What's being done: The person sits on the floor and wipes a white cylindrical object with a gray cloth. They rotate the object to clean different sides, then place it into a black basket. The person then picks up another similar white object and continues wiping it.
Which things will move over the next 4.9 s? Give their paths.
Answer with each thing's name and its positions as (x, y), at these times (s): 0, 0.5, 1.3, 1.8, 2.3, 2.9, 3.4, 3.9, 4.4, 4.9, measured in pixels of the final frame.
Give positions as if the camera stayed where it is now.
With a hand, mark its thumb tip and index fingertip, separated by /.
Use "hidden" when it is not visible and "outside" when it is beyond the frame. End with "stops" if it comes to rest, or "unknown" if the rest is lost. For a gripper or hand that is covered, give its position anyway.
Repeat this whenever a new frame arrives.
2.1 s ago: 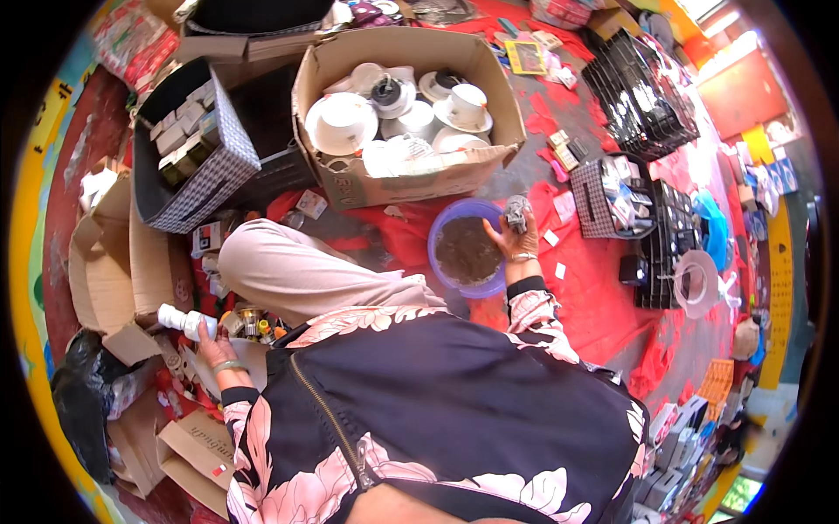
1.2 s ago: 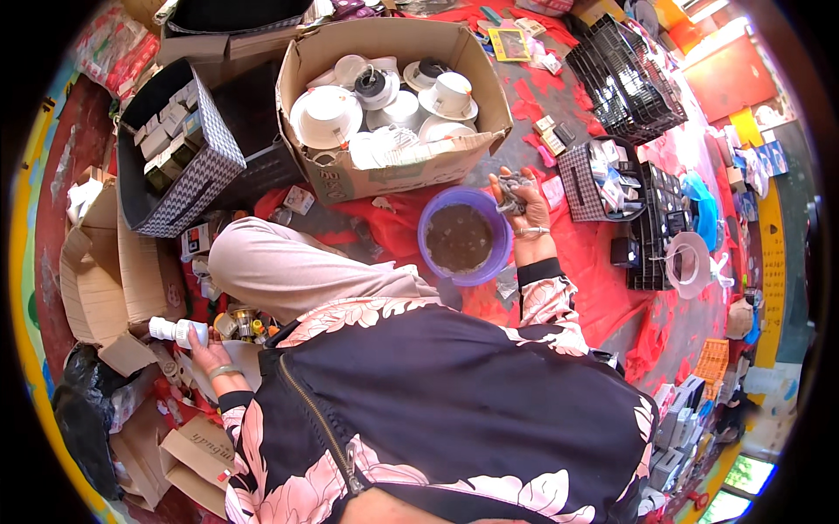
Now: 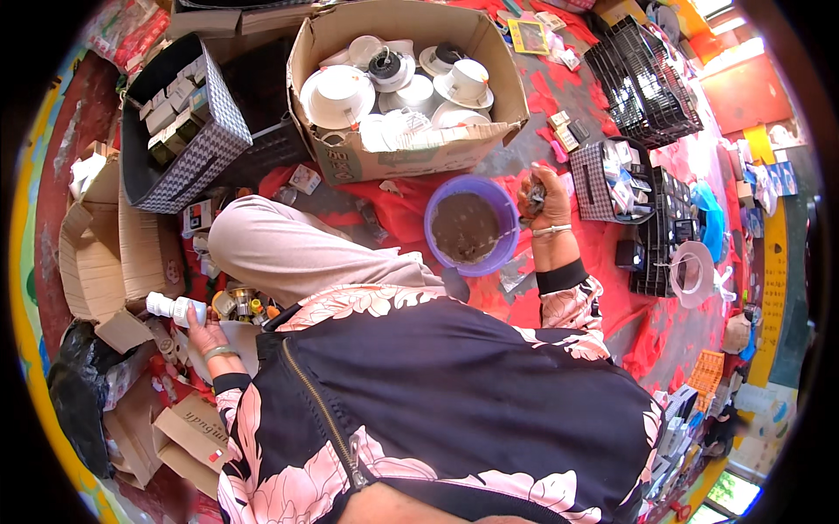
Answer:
white cylindrical light bulb: (176, 309) (167, 314) (154, 395) (160, 414) (129, 386) (114, 360) (123, 351) stops
gray cloth: (535, 196) (471, 161) (182, 314) (178, 327) (150, 414) (124, 378) (130, 357) (137, 375) (137, 366) (135, 364)
left hand: (188, 306)/(192, 304) (185, 321)/(185, 310) (177, 400)/(160, 381) (181, 415)/(167, 396) (149, 372)/(139, 366) (135, 364)/(125, 381) (147, 352)/(133, 364) (152, 359)/(147, 370) (149, 357)/(135, 369) (156, 365)/(144, 353)
right hand: (539, 165)/(534, 174) (494, 146)/(473, 132) (148, 271)/(151, 290) (132, 270)/(133, 278) (142, 393)/(124, 399) (119, 379)/(114, 365) (126, 354)/(117, 356) (131, 374)/(125, 371) (133, 360)/(120, 360) (130, 365)/(122, 363)

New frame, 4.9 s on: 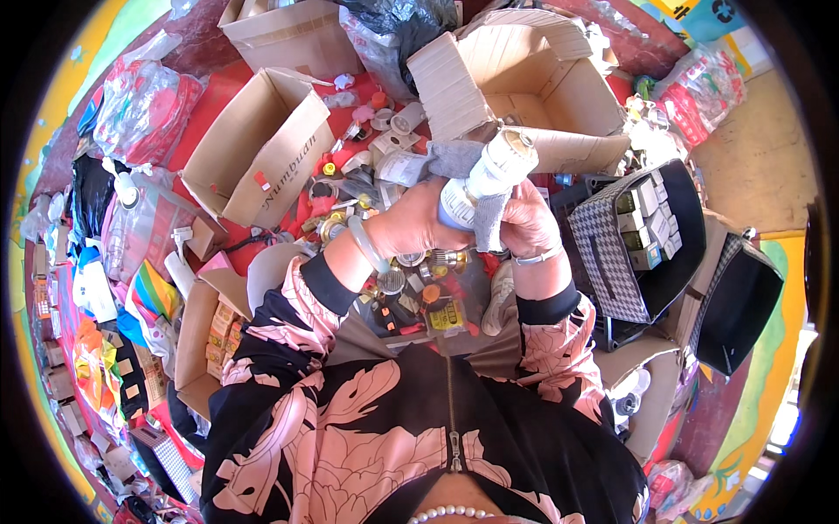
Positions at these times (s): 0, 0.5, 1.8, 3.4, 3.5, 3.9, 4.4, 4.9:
white cylindrical light bulb: (489, 178) (477, 153) (482, 161) (494, 173) (497, 175) (506, 204) (502, 220) (498, 170)
gray cloth: (486, 207) (457, 177) (464, 183) (487, 192) (489, 198) (506, 239) (502, 257) (480, 193)
left hand: (476, 246)/(475, 197) (462, 200)/(442, 163) (466, 209)/(448, 174) (482, 228)/(463, 181) (482, 230)/(465, 182) (469, 261)/(493, 232) (460, 270)/(485, 253) (473, 207)/(456, 169)
right hand: (494, 207)/(480, 163) (464, 174)/(466, 142) (473, 181)/(475, 154) (499, 197)/(496, 167) (500, 198)/(498, 168) (532, 234)/(508, 180) (521, 249)/(498, 193) (500, 185)/(495, 161)

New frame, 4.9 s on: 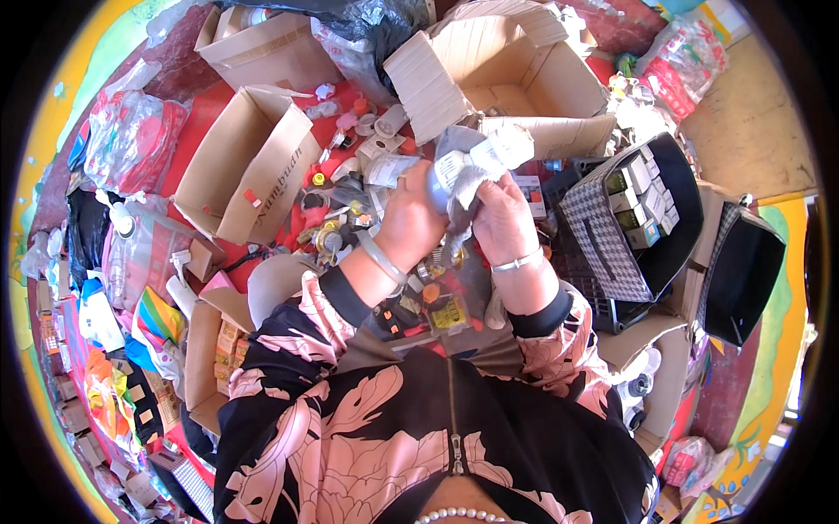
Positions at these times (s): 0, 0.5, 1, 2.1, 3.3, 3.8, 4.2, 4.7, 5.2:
white cylindrical light bulb: (480, 162) (482, 158) (491, 192) (489, 182) (509, 198) (514, 188) (511, 177) (512, 185) (521, 180)
gray cloth: (463, 187) (465, 183) (491, 229) (481, 219) (501, 235) (494, 199) (493, 202) (513, 230) (509, 212)
left hand: (459, 202)/(437, 166) (464, 197)/(435, 157) (460, 255)/(480, 212) (437, 187)/(466, 211) (462, 212)/(491, 214) (451, 192)/(488, 204) (449, 186)/(481, 181) (448, 201)/(509, 224) (498, 237)/(482, 192)
right hand: (481, 177)/(475, 154) (474, 181)/(480, 143) (507, 219)/(492, 163) (507, 215)/(478, 170) (519, 233)/(476, 167) (530, 212)/(489, 155) (518, 215)/(497, 141) (495, 228)/(488, 164) (514, 220)/(501, 161)

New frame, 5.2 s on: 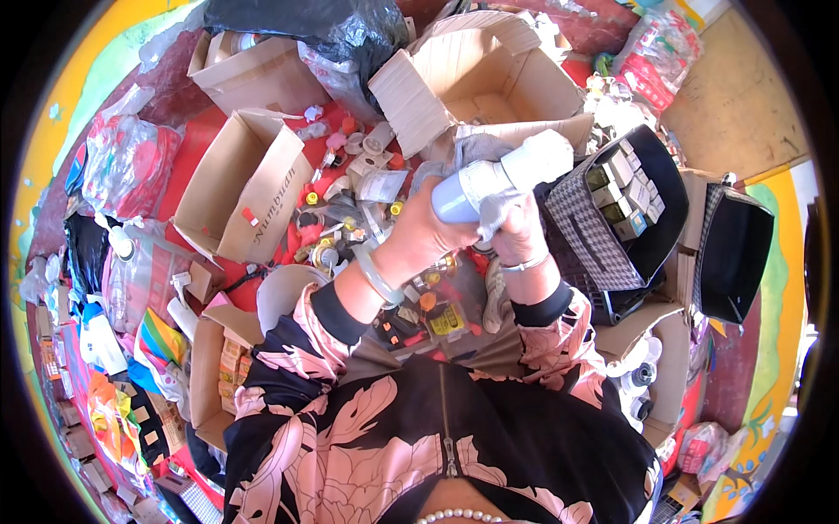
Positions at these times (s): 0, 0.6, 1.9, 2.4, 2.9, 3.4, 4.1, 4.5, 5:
white cylindrical light bulb: (502, 178) (514, 169) (497, 169) (491, 174) (478, 145) (489, 168) (487, 213) (468, 246) (452, 262)
gray cloth: (493, 207) (509, 199) (529, 183) (539, 180) (480, 175) (520, 181) (561, 194) (509, 208) (494, 221)
left hand: (485, 231)/(467, 193) (492, 226)/(468, 166) (487, 222)/(471, 206) (470, 199)/(475, 196) (451, 184)/(460, 164) (472, 205)/(468, 173) (466, 258)/(479, 203) (478, 264)/(490, 235) (477, 263)/(485, 240)
right hand: (497, 212)/(482, 162) (511, 207)/(496, 148) (503, 176)/(484, 165) (535, 158)/(502, 163) (473, 178)/(509, 133) (530, 153)/(517, 145) (637, 212)/(552, 156) (505, 229)/(493, 194) (481, 243)/(476, 219)

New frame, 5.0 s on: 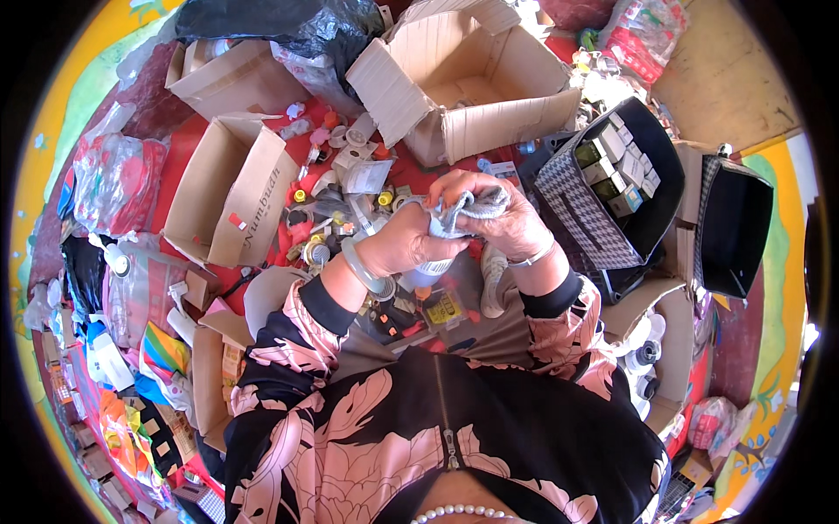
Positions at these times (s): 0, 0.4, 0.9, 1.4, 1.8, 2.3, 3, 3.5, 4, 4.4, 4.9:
white cylindrical light bulb: (434, 252) (447, 217) (433, 194) (441, 205) (444, 206) (436, 250) (422, 221) (420, 243) (421, 254) (434, 223) (413, 204)
gray cloth: (469, 207) (462, 190) (476, 183) (468, 182) (482, 183) (459, 208) (486, 171) (443, 192) (440, 199) (440, 190) (501, 166)
left hand: (460, 251)/(467, 226) (459, 234)/(446, 212) (445, 214)/(439, 189) (440, 224)/(429, 196) (449, 219)/(440, 192) (458, 262)/(466, 240) (444, 217)/(441, 203) (442, 235)/(453, 223) (449, 240)/(458, 234) (438, 239)/(429, 216) (426, 201)/(433, 177)
right hand: (458, 231)/(450, 206) (451, 183)/(450, 170) (490, 161)/(462, 151) (451, 171)/(441, 169) (497, 145)/(469, 146) (442, 213)/(425, 197) (520, 136)/(488, 132) (462, 220)/(443, 160) (446, 200)/(452, 191) (447, 180)/(455, 182) (507, 144)/(502, 137)

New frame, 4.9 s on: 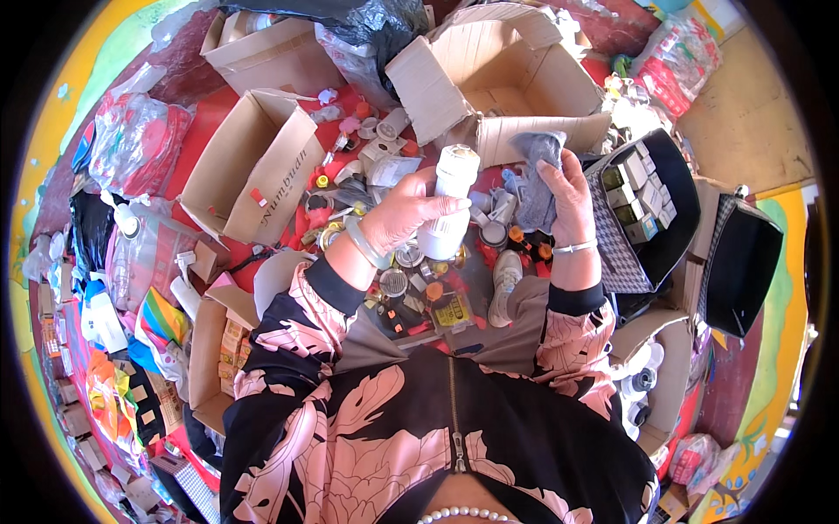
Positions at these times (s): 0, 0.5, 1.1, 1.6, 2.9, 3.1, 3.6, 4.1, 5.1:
white cylindrical light bulb: (448, 203) (453, 217) (445, 268) (462, 250) (461, 215) (462, 215) (461, 200) (460, 203) (466, 229)
gray cloth: (536, 178) (498, 197) (472, 225) (477, 193) (479, 221) (477, 204) (498, 223) (478, 199) (531, 182)
left hand: (463, 202)/(470, 179) (476, 223)/(485, 184) (474, 264)/(494, 228) (488, 249)/(495, 211) (475, 233)/(458, 202) (469, 233)/(451, 204) (473, 214)/(464, 185) (473, 214)/(460, 186) (483, 235)/(487, 206)
right hand: (545, 158)/(540, 150) (515, 187)/(503, 165) (485, 234)/(468, 214) (489, 192)/(481, 176) (477, 200)/(472, 186) (479, 190)/(478, 189) (518, 163)/(497, 166) (486, 182)/(475, 177) (557, 163)/(548, 146)

